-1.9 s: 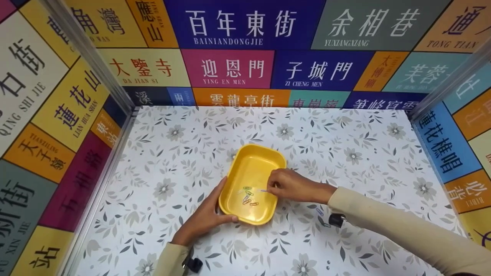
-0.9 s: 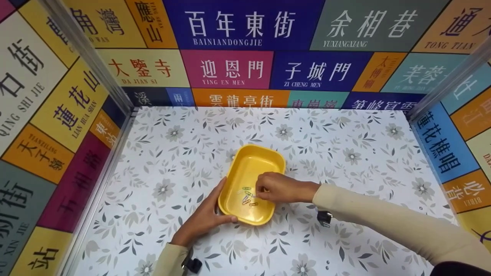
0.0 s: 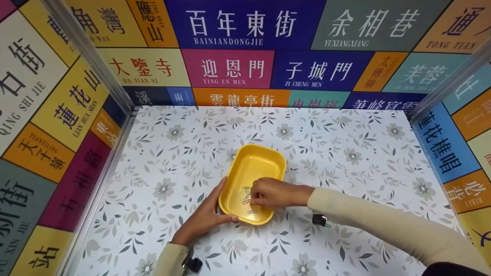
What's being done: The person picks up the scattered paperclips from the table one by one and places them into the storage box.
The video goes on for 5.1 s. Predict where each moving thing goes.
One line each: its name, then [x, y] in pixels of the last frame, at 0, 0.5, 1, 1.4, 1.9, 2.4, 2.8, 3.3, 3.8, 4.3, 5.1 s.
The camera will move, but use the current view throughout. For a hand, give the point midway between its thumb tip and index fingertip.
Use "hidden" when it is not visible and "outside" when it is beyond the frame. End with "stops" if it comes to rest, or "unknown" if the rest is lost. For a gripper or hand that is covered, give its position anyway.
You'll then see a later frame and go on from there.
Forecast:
right hand: [258, 200] [267, 186] [274, 184] [278, 182] [284, 181] [292, 182] [297, 184] [309, 183] [318, 181] [324, 186] [328, 191]

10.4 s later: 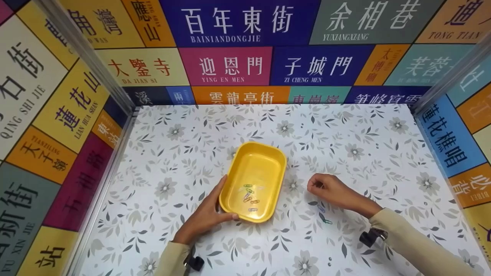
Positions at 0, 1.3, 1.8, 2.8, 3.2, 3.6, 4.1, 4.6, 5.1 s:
pale white paperclip: [308, 191] [290, 185] [284, 182] [268, 180] [265, 179] [261, 180] [258, 181] [255, 180] [249, 181]
right hand: [313, 186] [300, 183] [292, 180] [278, 177] [273, 175] [271, 177] [266, 177] [265, 175] [259, 177]

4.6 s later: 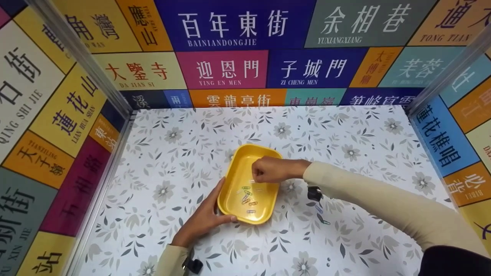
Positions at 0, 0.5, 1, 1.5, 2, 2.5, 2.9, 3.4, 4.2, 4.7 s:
pale white paperclip: [252, 182] [247, 183] [244, 187] [246, 188] [251, 188] [254, 182] stops
right hand: [262, 177] [257, 179] [253, 182] [258, 183] [262, 184] [261, 176] [262, 175] [265, 176] [279, 181] [285, 185]

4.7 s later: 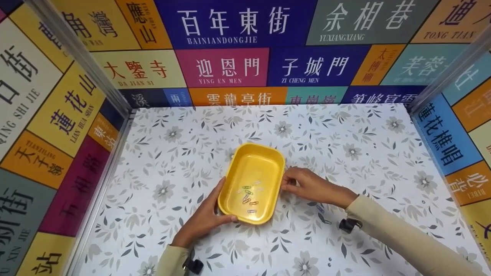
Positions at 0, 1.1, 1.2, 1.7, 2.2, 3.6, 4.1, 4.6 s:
right hand: [287, 185] [301, 196] [302, 196] [308, 200] [314, 201] [325, 208] stops

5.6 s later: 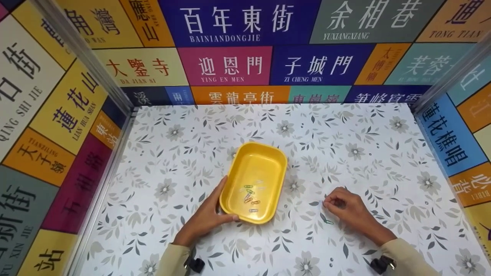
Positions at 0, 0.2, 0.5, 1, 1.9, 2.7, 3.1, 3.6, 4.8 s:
lavender paperclip: [324, 202] [323, 200] [322, 198] [318, 195] [307, 191] [298, 187] [292, 185] [288, 182] [274, 180]
right hand: [330, 201] [331, 199] [329, 196] [324, 192] [312, 188] [304, 184] [299, 181] [296, 180] [283, 177]

